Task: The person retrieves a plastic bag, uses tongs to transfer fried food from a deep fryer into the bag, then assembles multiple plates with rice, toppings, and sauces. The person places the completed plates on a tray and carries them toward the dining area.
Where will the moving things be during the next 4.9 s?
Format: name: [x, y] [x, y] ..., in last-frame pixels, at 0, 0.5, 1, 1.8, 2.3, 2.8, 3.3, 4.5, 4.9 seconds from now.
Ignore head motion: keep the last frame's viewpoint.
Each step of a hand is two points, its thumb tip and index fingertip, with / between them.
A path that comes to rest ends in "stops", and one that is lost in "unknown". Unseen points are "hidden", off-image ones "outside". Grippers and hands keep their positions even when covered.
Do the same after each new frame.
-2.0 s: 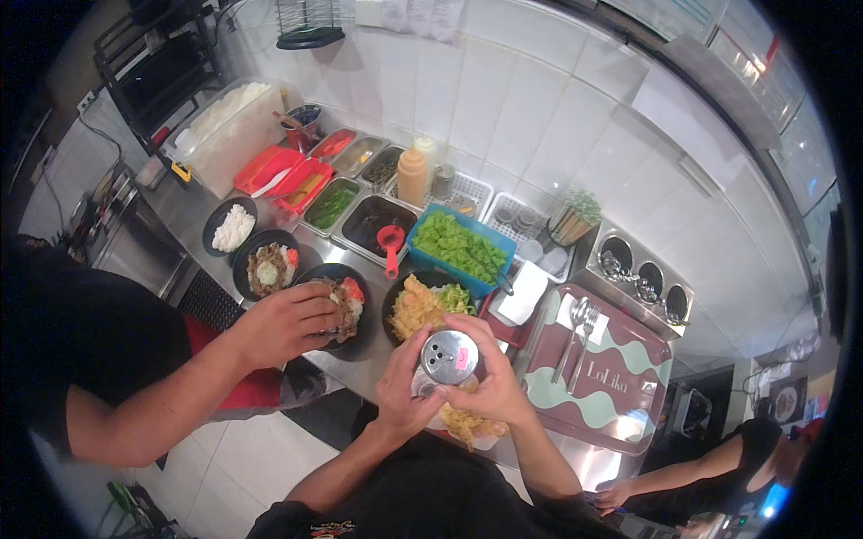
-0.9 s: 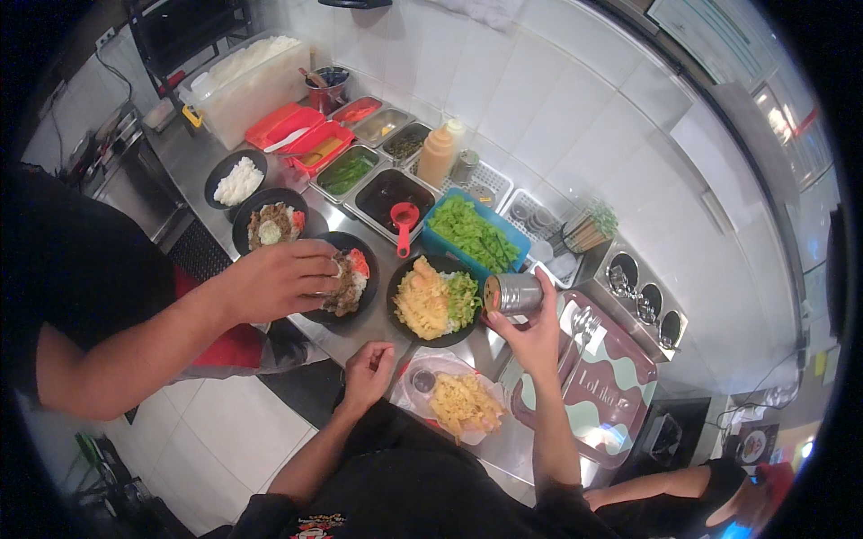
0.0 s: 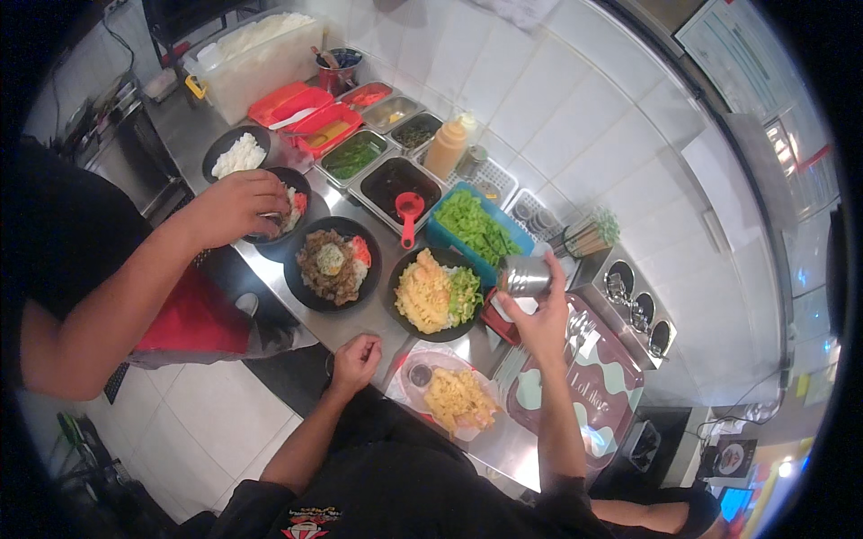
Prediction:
metal seasoning shaker: [525, 275] [523, 267] [497, 260] [516, 262] [565, 202] [514, 164] [463, 173] hidden [466, 177]
paper-lined basket of tempura: [449, 393] [449, 393] [449, 393] [449, 393] [449, 393] [449, 393] [449, 393] [446, 391] [430, 392]
left hand: [381, 345]/[379, 343] [381, 345]/[378, 342] [381, 344]/[378, 343] [378, 344]/[377, 343] [384, 336]/[382, 333] [385, 342]/[382, 338] [383, 349]/[381, 343] [395, 359]/[394, 353] [373, 374]/[378, 363]
right hand: [503, 297]/[548, 254] [501, 288]/[548, 243] [479, 284]/[523, 229] [498, 281]/[541, 238] [559, 198]/[553, 195] [500, 167]/[518, 164] [456, 182]/[476, 178] [533, 457]/[529, 453] [521, 454]/[517, 450]

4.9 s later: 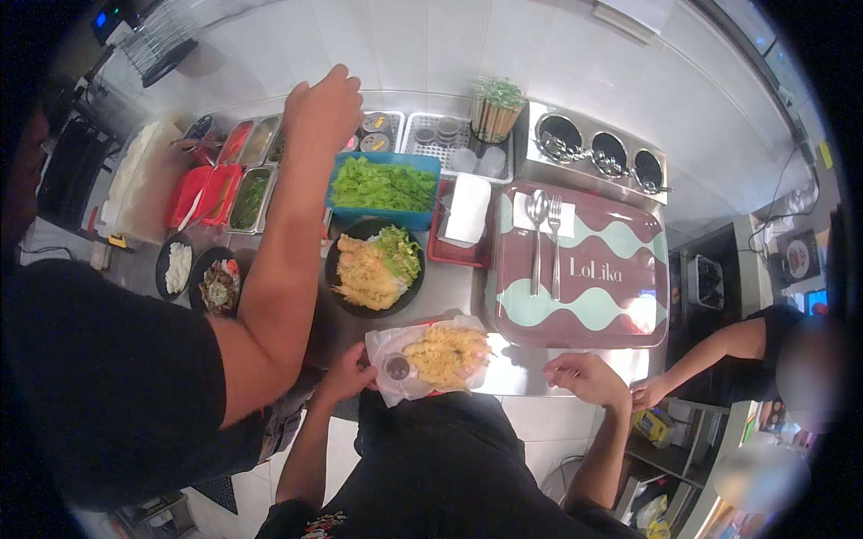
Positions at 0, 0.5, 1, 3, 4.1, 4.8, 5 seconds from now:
left hand: [376, 368]/[377, 354] [381, 392]/[383, 371] [410, 429]/[415, 411] [381, 349]/[378, 355] [376, 345]/[373, 352] stops
right hand: [552, 377]/[548, 372] [483, 427]/[479, 418] [424, 428]/[423, 420] [565, 379]/[567, 375] [570, 360]/[575, 353] stops

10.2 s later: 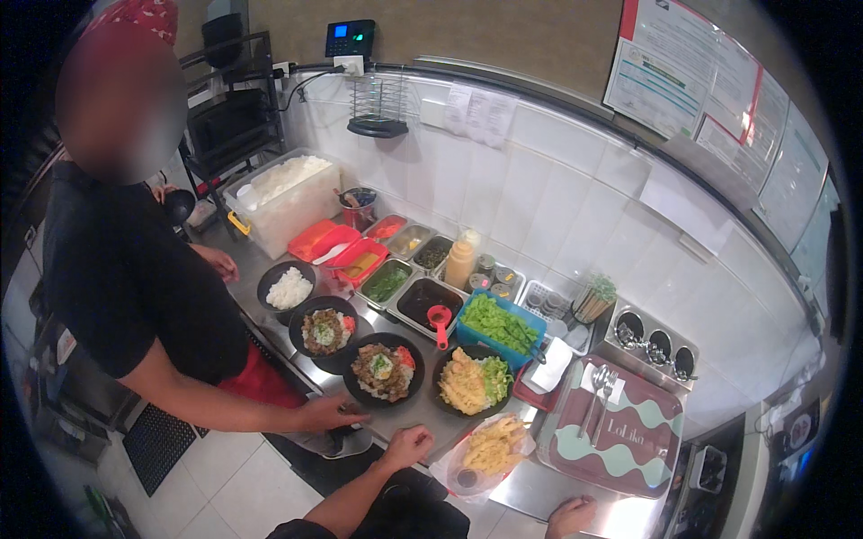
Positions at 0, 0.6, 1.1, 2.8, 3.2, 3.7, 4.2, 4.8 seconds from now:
left hand: [432, 439]/[428, 442] [471, 249]/[473, 217] [480, 209]/[473, 162] [611, 478]/[619, 473] [635, 494]/[648, 489] [634, 475]/[647, 469] [623, 441]/[635, 428] [421, 527]/[443, 521]

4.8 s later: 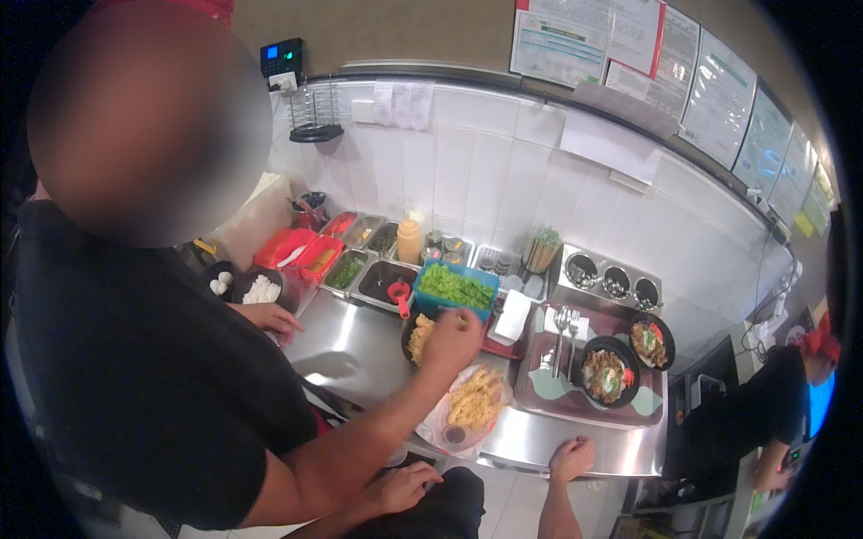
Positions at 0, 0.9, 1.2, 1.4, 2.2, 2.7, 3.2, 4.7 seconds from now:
left hand: [422, 489]/[440, 480] [503, 478]/[516, 462] [520, 416]/[511, 395] [521, 395]/[507, 386] [522, 396]/[510, 389] [520, 395]/[508, 391] [518, 398]/[512, 389] [514, 400]/[499, 371]
right hand: [574, 443]/[582, 440] [622, 441]/[622, 442] [649, 413]/[649, 421] [642, 413]/[650, 420] [645, 421]/[645, 425] [646, 417]/[646, 422] [645, 423]/[648, 426] [656, 370]/[654, 367]

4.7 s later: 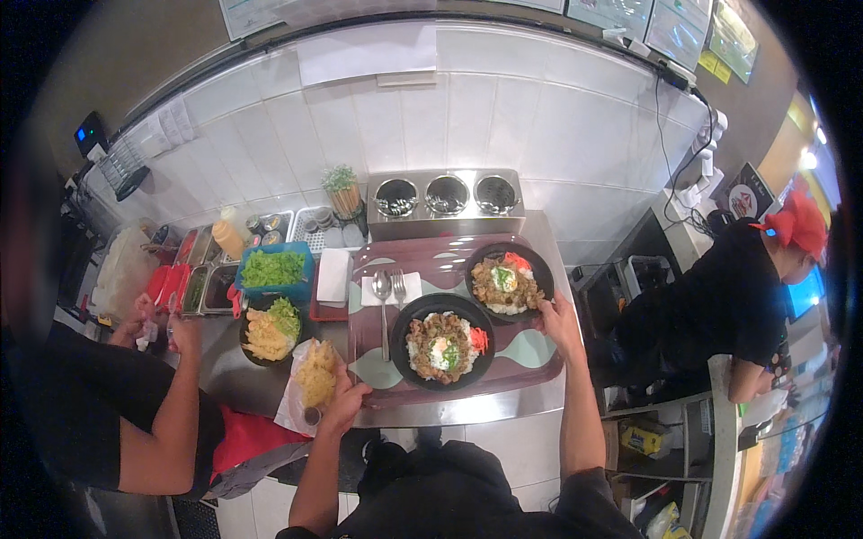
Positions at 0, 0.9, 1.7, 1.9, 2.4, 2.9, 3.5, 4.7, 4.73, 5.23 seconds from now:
maroon tray with mint wave pattern: [452, 321] [459, 326] [493, 495] outside outside outside outside outside stops
black bowl of beef, rice and egg: [508, 282] [515, 294] outside outside outside outside hidden outside stops
left hand: [369, 388]/[349, 358] [365, 396]/[347, 358] [386, 490]/[408, 451] [426, 527]/[456, 499] outside outside outside outside stops
right hand: [544, 300]/[543, 293] [549, 355]/[556, 372] outside outside outside outside outside unknown

